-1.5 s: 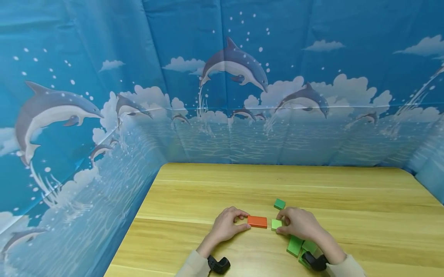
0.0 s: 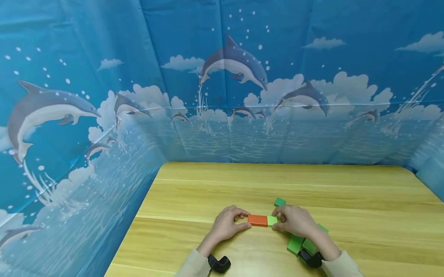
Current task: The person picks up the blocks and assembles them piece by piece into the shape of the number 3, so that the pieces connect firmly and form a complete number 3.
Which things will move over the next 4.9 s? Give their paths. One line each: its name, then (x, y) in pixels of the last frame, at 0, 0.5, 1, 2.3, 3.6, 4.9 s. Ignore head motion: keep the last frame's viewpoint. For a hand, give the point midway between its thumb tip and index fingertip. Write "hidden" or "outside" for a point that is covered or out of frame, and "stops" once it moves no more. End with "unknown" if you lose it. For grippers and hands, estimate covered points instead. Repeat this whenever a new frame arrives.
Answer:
dark green square block: (280, 202) (280, 202) (281, 203) (275, 209) stops
right hand: (278, 222) (282, 213) (292, 204) (285, 209) (289, 207) (295, 222)

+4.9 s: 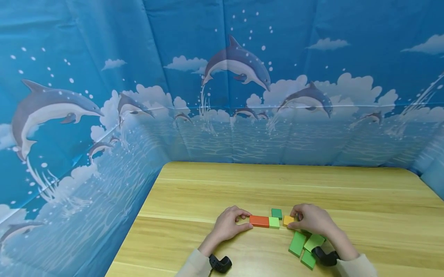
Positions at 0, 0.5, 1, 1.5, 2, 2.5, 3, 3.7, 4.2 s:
yellow square block: (289, 221) (288, 224) (286, 230) (283, 234) stops
right hand: (296, 224) (296, 228) (294, 232) (291, 238) stops

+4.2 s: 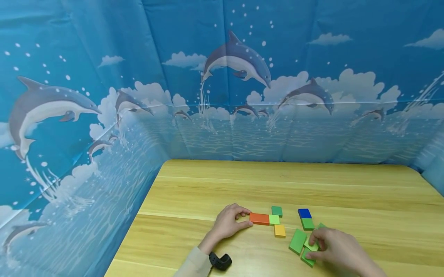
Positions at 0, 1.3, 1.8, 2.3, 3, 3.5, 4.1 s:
green square block: (308, 258) (308, 257) (309, 262) (296, 265) (283, 256) (283, 254) (284, 246)
right hand: (315, 251) (313, 259) (316, 266) (304, 270) (291, 261) (290, 260) (292, 253)

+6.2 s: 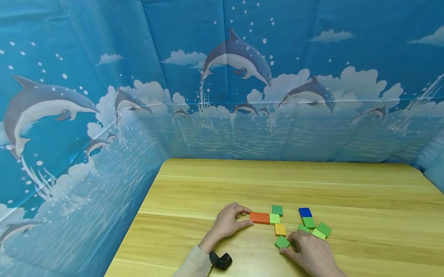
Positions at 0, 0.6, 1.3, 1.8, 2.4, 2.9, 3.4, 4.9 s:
green rectangular block: (303, 229) (303, 229) (301, 236) (302, 245) (304, 254) (306, 261) (304, 266) (270, 267)
right hand: (291, 248) (308, 233) (305, 238) (307, 247) (311, 253) (313, 260) (313, 266) (284, 267)

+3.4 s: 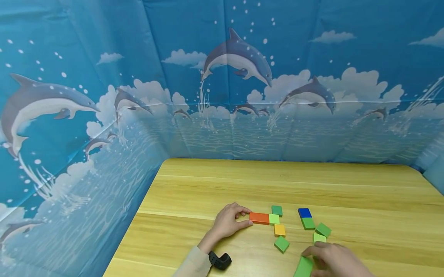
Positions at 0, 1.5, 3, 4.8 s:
green rectangular block: (304, 268) (269, 268) (261, 246) (264, 246)
right hand: (313, 268) (283, 269) (276, 250) (278, 249)

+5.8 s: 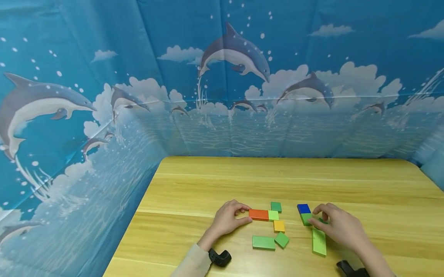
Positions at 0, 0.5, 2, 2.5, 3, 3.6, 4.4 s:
green square block: (307, 219) (307, 219) (300, 244) (296, 257) (279, 266) (256, 263) (243, 249)
right hand: (316, 219) (314, 224) (308, 248) (305, 260) (288, 268) (265, 265) (251, 252)

